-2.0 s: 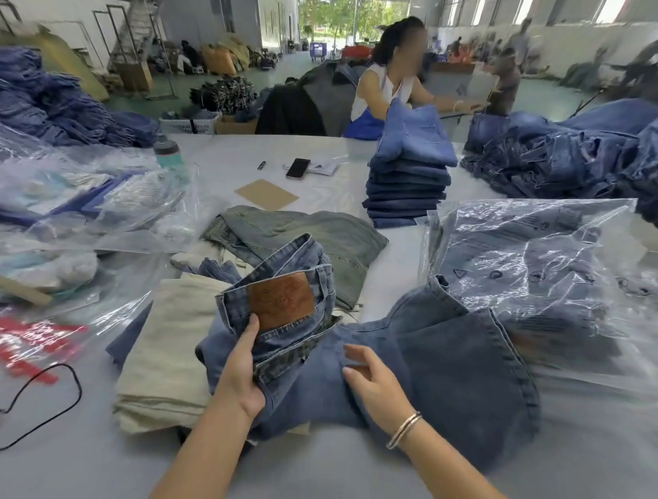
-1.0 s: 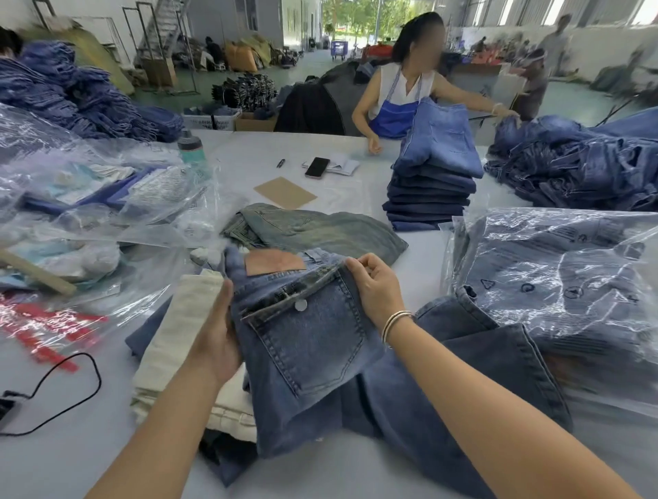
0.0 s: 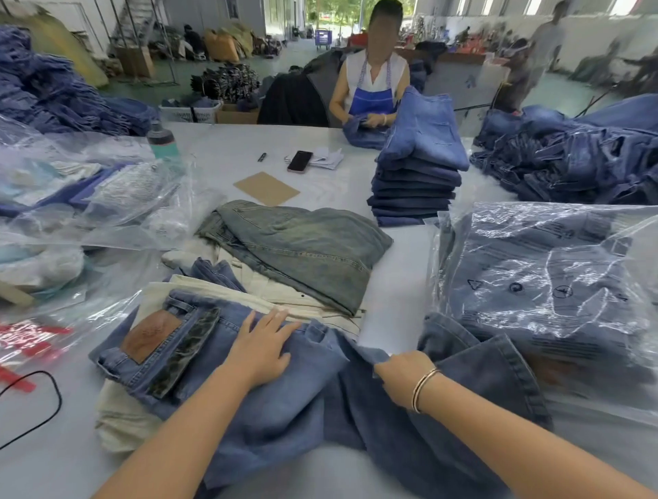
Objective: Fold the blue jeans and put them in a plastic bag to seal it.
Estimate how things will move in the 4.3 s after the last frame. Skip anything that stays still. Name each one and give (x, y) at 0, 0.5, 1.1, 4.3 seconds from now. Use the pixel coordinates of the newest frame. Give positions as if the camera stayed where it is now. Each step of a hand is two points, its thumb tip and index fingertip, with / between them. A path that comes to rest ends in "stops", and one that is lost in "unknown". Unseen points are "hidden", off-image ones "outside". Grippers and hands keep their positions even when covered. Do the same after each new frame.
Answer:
blue jeans with camouflage pocket flap: (334, 396) (366, 472) (402, 494) (419, 490)
left hand: (287, 349)/(295, 320) (296, 387)/(293, 374) (309, 394)/(299, 391) outside
right hand: (386, 375)/(383, 369) (519, 498)/outside (475, 479)/(460, 438) (461, 482)/(441, 474)

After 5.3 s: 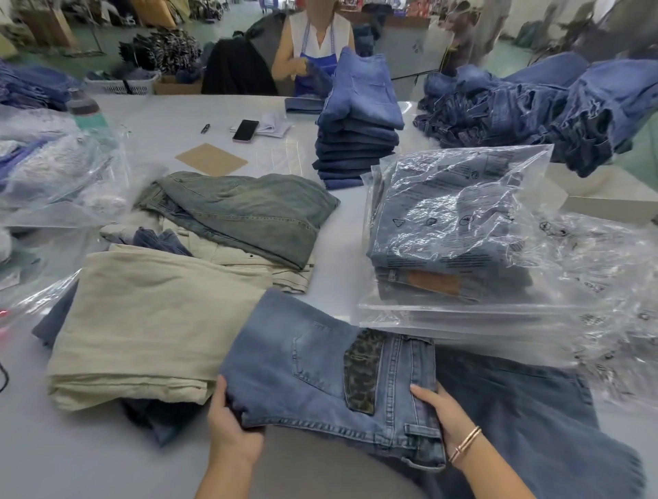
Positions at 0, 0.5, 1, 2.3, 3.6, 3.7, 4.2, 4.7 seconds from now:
blue jeans with camouflage pocket flap: (386, 396) (363, 398) (348, 401) (345, 387) (280, 394) (272, 382) (267, 389) (263, 386)
left hand: (232, 368)/(250, 366) (208, 375)/(220, 387) (193, 375)/(196, 379) (288, 342)/(291, 344) (295, 369)/(299, 350) (251, 349)/(253, 325) (263, 366)/(254, 373) (228, 407)/(193, 420)
right hand: (404, 393)/(406, 382) (389, 403)/(389, 385) (427, 400)/(427, 370) (466, 361)/(475, 356) (311, 403)/(293, 357) (327, 388)/(313, 367) (352, 402)/(339, 397) (327, 456)/(353, 381)

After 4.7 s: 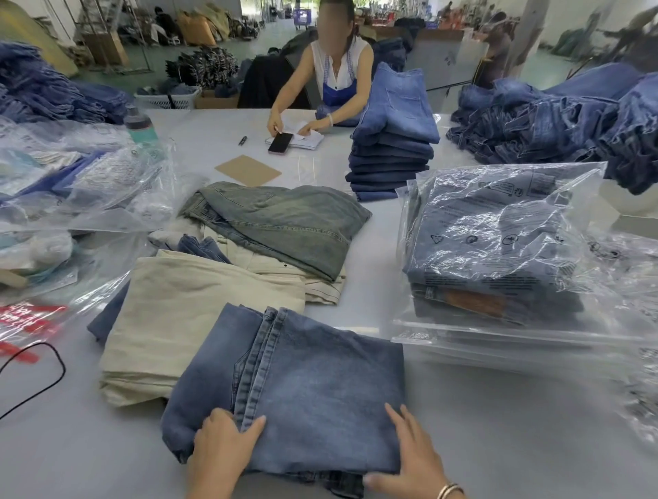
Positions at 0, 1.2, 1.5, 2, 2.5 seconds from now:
blue jeans with camouflage pocket flap: (296, 396) (282, 390) (281, 393) (369, 405) (414, 397)
left hand: (263, 414)/(229, 424) (189, 414)/(171, 392) (210, 375)/(190, 378) (329, 416)/(308, 379) (399, 405)/(385, 370)
right hand: (360, 474)/(386, 398) (359, 445)/(367, 419) (340, 419)/(345, 417) (397, 446)/(409, 395) (469, 409)/(457, 401)

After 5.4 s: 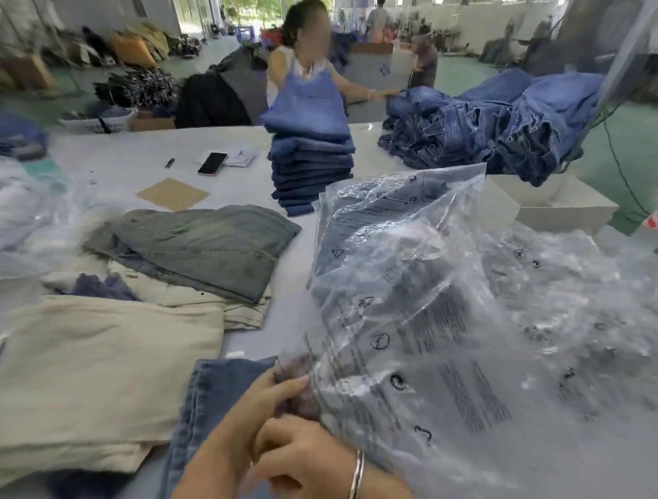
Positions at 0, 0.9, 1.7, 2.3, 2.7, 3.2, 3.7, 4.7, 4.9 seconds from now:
blue jeans with camouflage pocket flap: (221, 406) (221, 406) (221, 406) (239, 453) (200, 463) (149, 464) (144, 493) (255, 388) (222, 371)
clear printed plastic bag: (411, 350) (175, 411) (167, 420) (160, 409) (142, 412) (94, 431) (122, 402) (135, 362) (122, 335)
left hand: (303, 375)/(310, 359) (198, 364)/(193, 352) (188, 415)/(195, 419) (260, 436)/(273, 423) (235, 417)/(237, 410) (232, 420)/(230, 410) (214, 464)/(246, 411) (33, 351)/(68, 326) (39, 332)/(54, 303)
right hand: (331, 447)/(308, 433) (281, 460)/(278, 470) (292, 436)/(300, 451) (327, 458)/(344, 416) (300, 450)/(306, 401) (238, 483)/(237, 444) (247, 460)/(250, 375) (333, 337)/(321, 331) (312, 298)/(319, 303)

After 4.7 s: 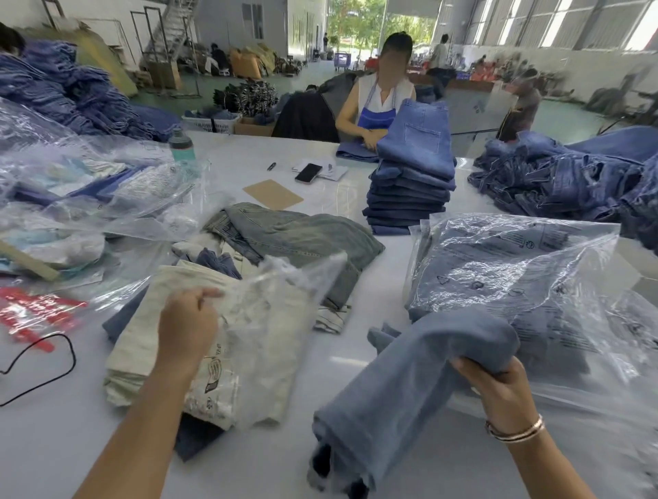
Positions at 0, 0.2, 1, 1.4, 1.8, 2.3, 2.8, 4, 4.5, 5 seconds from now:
blue jeans with camouflage pocket flap: (411, 386) (399, 363) (365, 430) (386, 426) (382, 423) (380, 426) (363, 435) (349, 439) (346, 419) (337, 421)
clear printed plastic bag: (262, 334) (266, 308) (237, 341) (274, 324) (272, 338) (275, 337) (271, 348) (274, 349) (304, 348) (292, 355)
left hand: (199, 304)/(221, 290) (214, 290)/(226, 270) (353, 321)/(358, 319) (310, 418)/(336, 386) (274, 415)/(247, 444) (295, 410)/(293, 407) (295, 416)/(308, 411) (370, 366)/(367, 362) (303, 412)/(300, 397) (300, 426)/(305, 427)
right hand: (448, 361)/(449, 352) (449, 319)/(460, 326) (331, 355)/(335, 358) (360, 382)/(365, 343) (418, 408)/(418, 379) (420, 455)/(437, 446) (391, 470)/(366, 458) outside/(374, 477) (393, 441)/(376, 446) (354, 471)/(328, 467)

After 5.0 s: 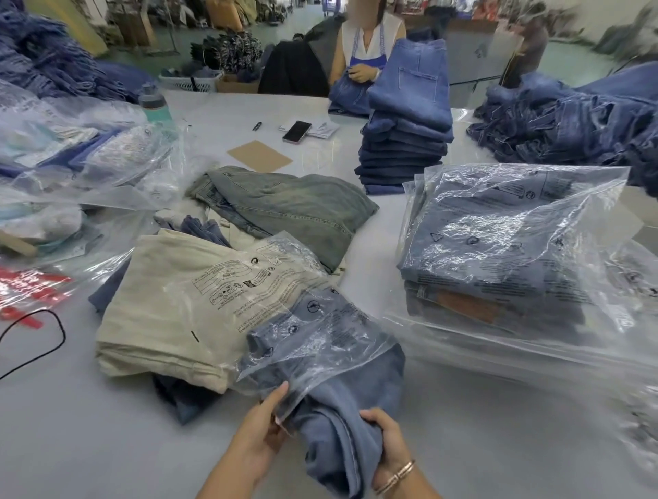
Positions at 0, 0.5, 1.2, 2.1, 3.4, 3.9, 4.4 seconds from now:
blue jeans with camouflage pocket flap: (329, 381) (319, 383) (306, 383) (322, 318) (334, 337) (338, 267) (325, 286)
clear printed plastic bag: (283, 319) (293, 335) (287, 324) (331, 281) (335, 334) (339, 263) (326, 281)
left hand: (293, 387)/(299, 388) (304, 434)/(317, 436) (239, 373)/(255, 366) (203, 203)/(224, 186) (264, 299)/(273, 308) (274, 271)/(279, 260) (265, 215)/(272, 223)
right hand: (348, 427)/(323, 423) (335, 420)/(346, 421) (379, 365)/(375, 353) (445, 205)/(438, 190) (361, 333)/(358, 320) (391, 256)/(396, 239) (380, 177)/(405, 169)

